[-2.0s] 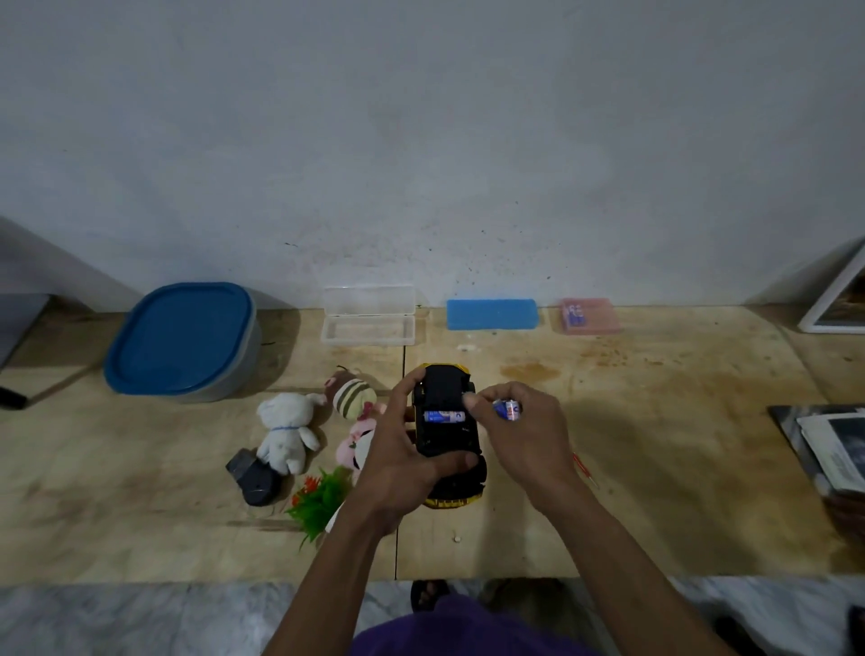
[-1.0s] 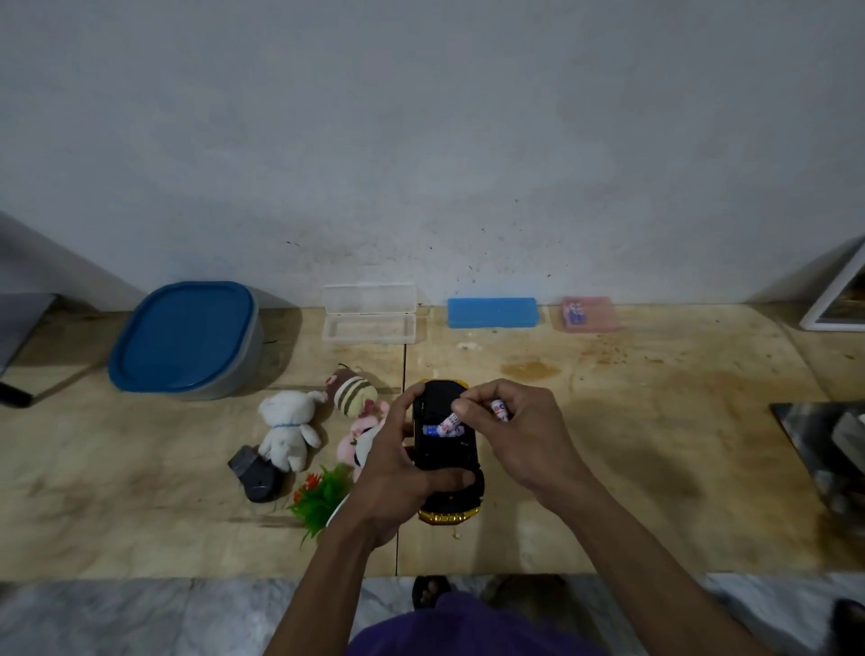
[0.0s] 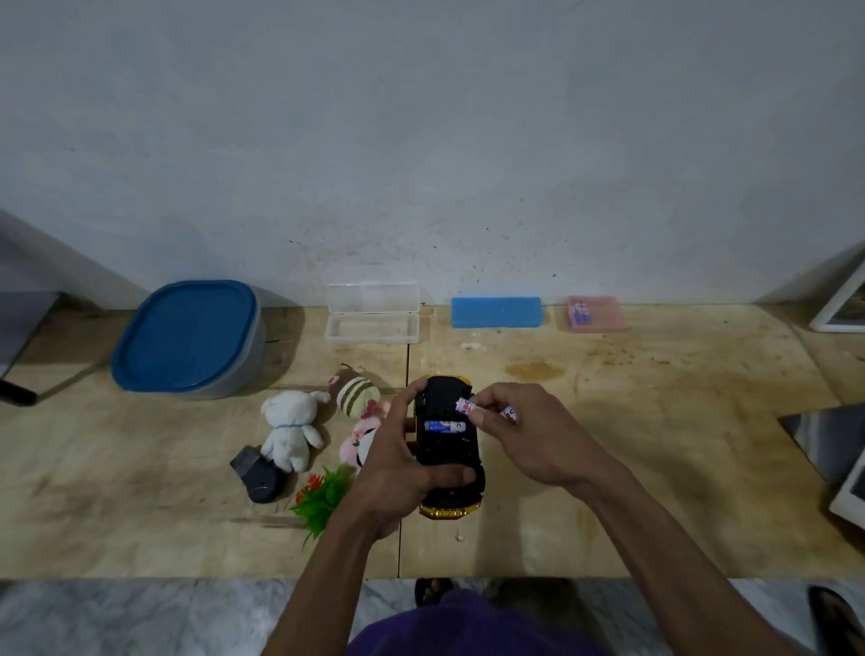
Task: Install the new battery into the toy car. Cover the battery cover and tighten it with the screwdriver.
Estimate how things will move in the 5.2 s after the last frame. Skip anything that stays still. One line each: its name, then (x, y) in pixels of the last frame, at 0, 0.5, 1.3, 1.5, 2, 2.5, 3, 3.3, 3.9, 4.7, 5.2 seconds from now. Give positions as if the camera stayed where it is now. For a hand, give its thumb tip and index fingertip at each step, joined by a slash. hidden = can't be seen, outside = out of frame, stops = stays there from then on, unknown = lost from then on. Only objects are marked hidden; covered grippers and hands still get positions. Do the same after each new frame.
yellow toy car: (449, 448) (449, 448) (454, 453) (451, 451) (443, 462) (452, 456) (446, 452) (449, 450) (470, 456) (481, 445) (462, 456)
blue and white battery: (445, 426) hidden hidden hidden (439, 440) (444, 434) (442, 430) (445, 431) (463, 437) (477, 429) (457, 438)
blue and white battery: (466, 407) (432, 416) (437, 433) (438, 441) (441, 453) (442, 448) (442, 444) (443, 445) (464, 450) (480, 439) (459, 450)
blue and white battery: (510, 414) hidden hidden hidden (499, 433) (473, 439) (442, 457) (440, 459) (467, 464) (481, 450) (461, 461)
left hand: (470, 482)/(436, 382) (464, 483)/(437, 387) (473, 497)/(444, 389) (470, 492)/(443, 388) (465, 507)/(430, 400) (474, 508)/(437, 393) (465, 501)/(427, 389) (467, 504)/(429, 388) (491, 503)/(456, 398) (504, 483)/(463, 396) (483, 502)/(444, 404)
right hand: (469, 408)/(463, 409) (435, 416)/(416, 400) (433, 432)/(428, 433) (435, 422)/(434, 428) (490, 428)/(489, 415) (472, 429)/(485, 418) (456, 447)/(464, 445) (447, 445)/(464, 446) (475, 442)/(481, 435) (530, 456)/(540, 430) (525, 429)/(531, 431)

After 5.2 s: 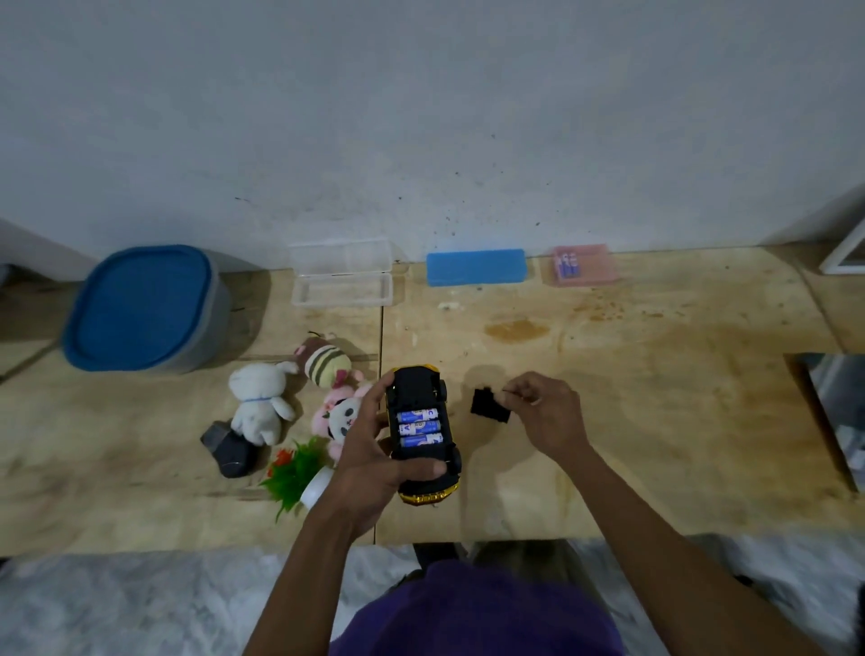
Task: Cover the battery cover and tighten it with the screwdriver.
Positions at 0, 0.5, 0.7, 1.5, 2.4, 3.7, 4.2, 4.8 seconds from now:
yellow toy car: (423, 434) (412, 425) (405, 425) (412, 429) (427, 409) (472, 391) (455, 399) (425, 408)
blue and white battery: (422, 440) (409, 436) (402, 440) hidden hidden hidden hidden hidden
black battery cover: (491, 404) (411, 412) (401, 416) (411, 421) (426, 403) (471, 386) (454, 393) (423, 400)
red and clear screwdriver: hidden hidden hidden hidden hidden (540, 386) (544, 362) (490, 332)
left hand: (445, 482)/(405, 378) (433, 486)/(393, 354) (425, 486)/(385, 352) (434, 491)/(393, 356) (446, 463)/(409, 339) (475, 390)/(454, 332) (460, 396)/(437, 337) (432, 403)/(399, 331)
right hand: (500, 396)/(505, 399) (425, 387)/(431, 384) (415, 391)/(421, 387) (419, 395)/(424, 383) (441, 393)/(441, 367) (539, 387)/(542, 394) (544, 357)/(539, 360) (478, 330)/(529, 268)

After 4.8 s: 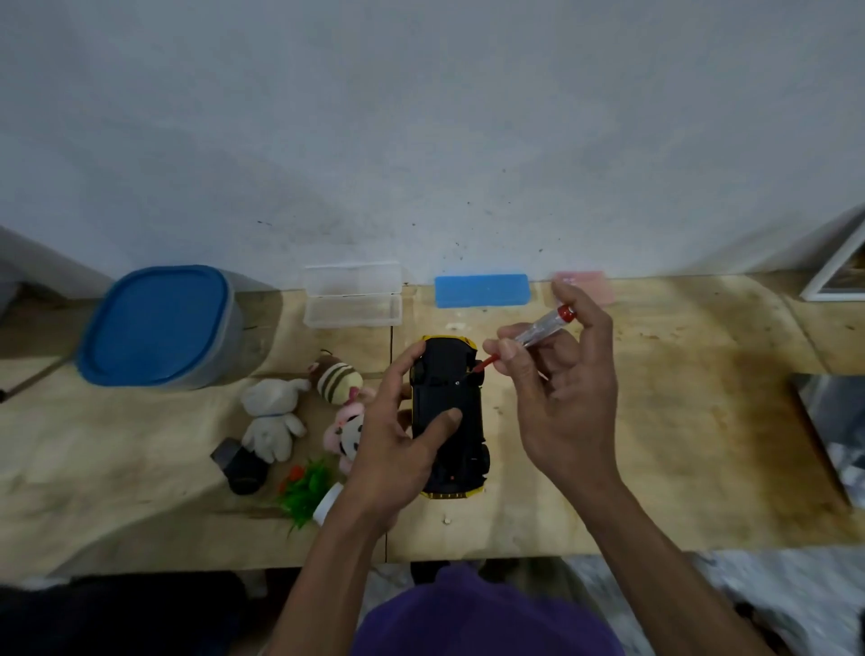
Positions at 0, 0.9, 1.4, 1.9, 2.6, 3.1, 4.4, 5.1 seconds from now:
yellow toy car: (450, 417) (454, 419) (449, 421) (447, 423) (443, 420) (444, 420) (451, 439) (456, 431)
red and clear screwdriver: (520, 341) (521, 350) (498, 346) (492, 345) (492, 344) (496, 342) (494, 356) (507, 330)
left hand: (456, 412)/(426, 344) (460, 410)/(433, 341) (458, 411)/(431, 343) (455, 412)/(423, 344) (451, 410)/(421, 343) (454, 409)/(422, 342) (464, 429)/(430, 361) (472, 440)/(430, 352)
right hand: (506, 340)/(553, 284) (505, 349)/(552, 296) (494, 339)/(520, 284) (492, 329)/(516, 280) (497, 327)/(518, 281) (499, 327)/(524, 283) (481, 352)/(507, 292) (494, 322)/(530, 251)

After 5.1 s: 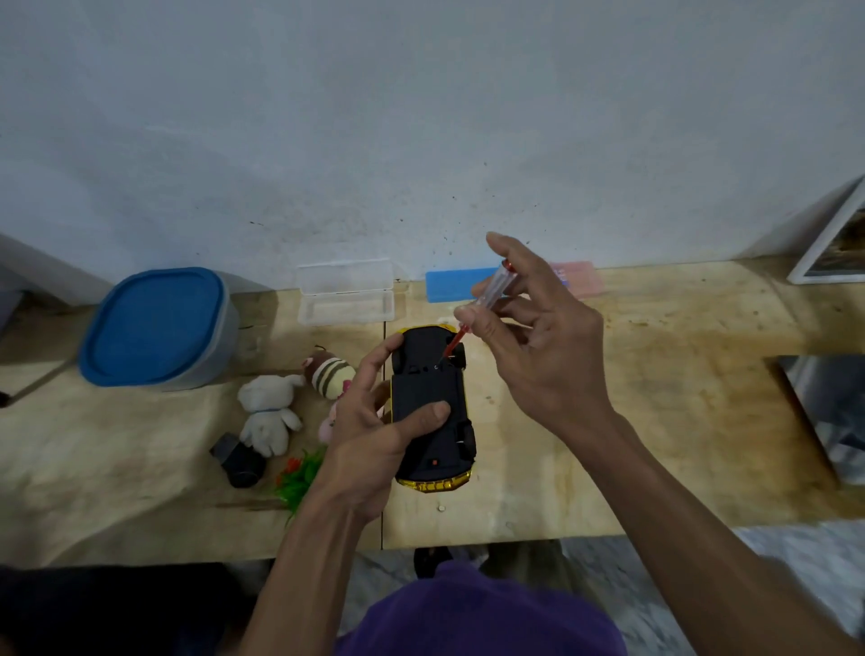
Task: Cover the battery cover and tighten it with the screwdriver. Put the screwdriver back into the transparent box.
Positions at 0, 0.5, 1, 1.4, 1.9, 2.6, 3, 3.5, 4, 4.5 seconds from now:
yellow toy car: (432, 408) (431, 404) (422, 421) (417, 417) (415, 419) (454, 424) (455, 423) (450, 429) stops
black battery cover: (430, 395) (429, 392) (421, 410) (415, 406) hidden hidden hidden hidden hidden hidden
red and clear screwdriver: (477, 310) (464, 318) (459, 344) (485, 332) (561, 383) (628, 366) (599, 359) (517, 343) (342, 286) (338, 307)
left hand: (450, 418)/(411, 337) (428, 397)/(407, 330) (419, 411)/(398, 349) (412, 408)/(387, 346) (426, 427)/(408, 383) (476, 424)/(457, 389) (476, 425)/(451, 387) (458, 396)/(431, 379) (321, 304)/(301, 304) (325, 308)/(304, 303)
right hand: (465, 303)/(496, 234) (461, 308)/(479, 239) (460, 338)/(480, 280) (482, 328)/(521, 267) (563, 380)/(600, 331) (621, 369)/(641, 320) (590, 358)/(604, 310) (512, 333)/(523, 321) (345, 291)/(344, 289) (350, 312)/(347, 313)

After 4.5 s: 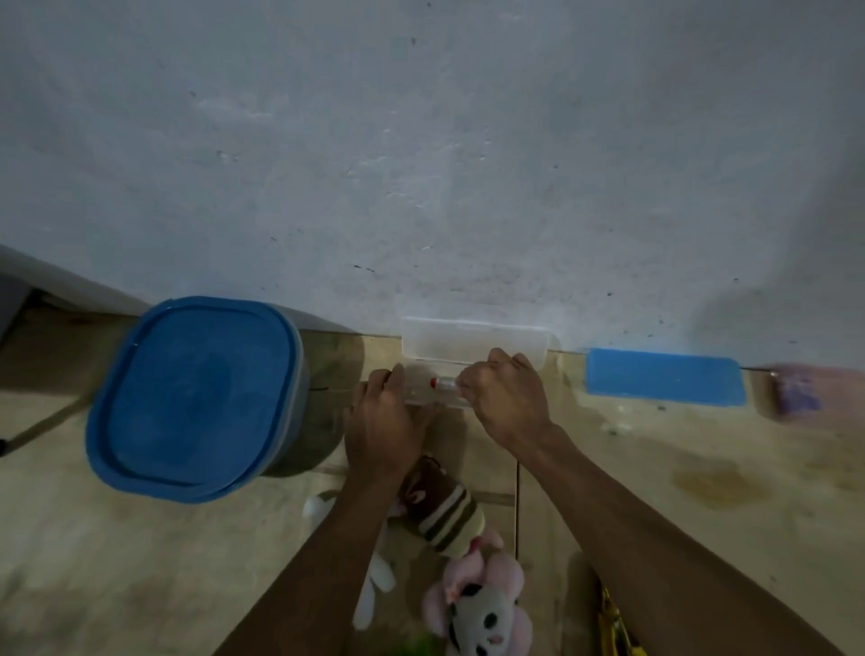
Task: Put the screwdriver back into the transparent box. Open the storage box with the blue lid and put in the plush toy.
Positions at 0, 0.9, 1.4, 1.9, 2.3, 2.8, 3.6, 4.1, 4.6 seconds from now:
blue storage box lid: (195, 399) (195, 399) (195, 399) (195, 399) (195, 399) (195, 399) (200, 388) (189, 383) (93, 610)
left hand: (440, 393)/(405, 370) (438, 393)/(399, 372) (435, 380)/(427, 360) (433, 381)/(429, 346) (396, 438)/(391, 398) (203, 443)/(190, 420) (179, 408)/(102, 392) (157, 406)/(84, 373) outside
right hand: (471, 394)/(466, 394) (505, 394)/(504, 378) (505, 389)/(508, 377) (517, 395)/(505, 375) (483, 444)/(475, 393) (307, 459)/(312, 419) (251, 409)/(274, 388) (242, 413)/(283, 376) (154, 640)/(207, 588)

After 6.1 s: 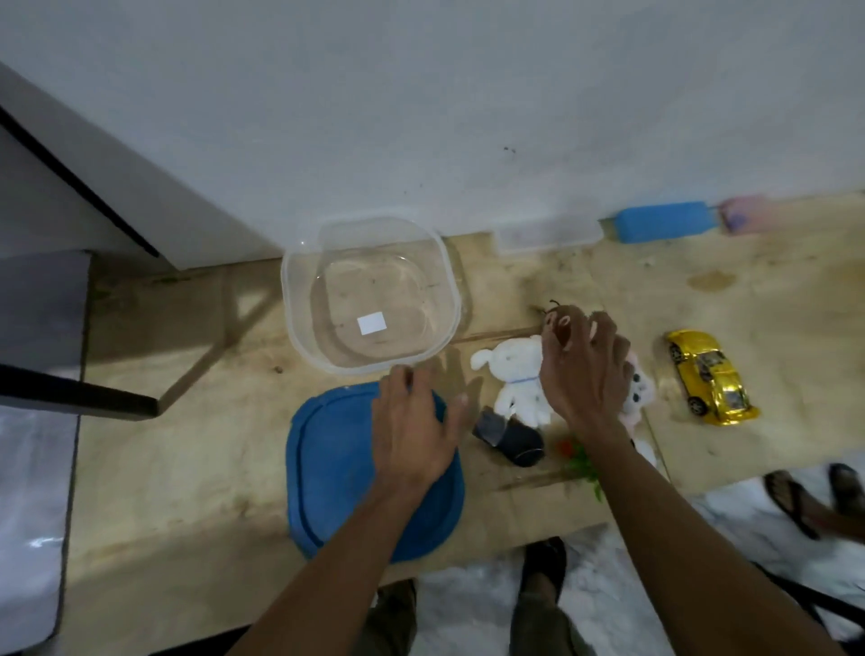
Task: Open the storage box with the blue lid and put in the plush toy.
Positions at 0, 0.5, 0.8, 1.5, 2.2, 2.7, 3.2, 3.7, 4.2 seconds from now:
white plush toy: (518, 379) (529, 373) (523, 349) (349, 295) (333, 290) stops
brown striped bee plush: (570, 331) (568, 332) (569, 292) (388, 265) stops
pink plush toy: (632, 390) (599, 391) (613, 370) (397, 331) (409, 331) stops
small artificial plant in white pot: (595, 464) (595, 464) (595, 464) hidden hidden (584, 440) (579, 398) (391, 275) (374, 304)
small black object: (510, 438) (510, 438) (510, 438) (510, 438) (510, 438) (499, 432) (477, 412) (347, 303) (354, 313)
left hand: (462, 395)/(432, 375) (547, 368)/(517, 332) (544, 347)/(504, 312) (349, 296)/(328, 267) (413, 301)/(385, 275) (548, 417)/(486, 411) (519, 415)/(471, 383) (373, 311)/(328, 273) (366, 318)/(326, 272)
right hand: (550, 335)/(573, 314) (570, 351)/(580, 314) (577, 307)/(595, 270) (380, 277)/(397, 239) (493, 282)/(509, 247) (598, 440)/(616, 400) (592, 394)/(606, 366) (394, 246)/(406, 242) (385, 265)/(387, 237)

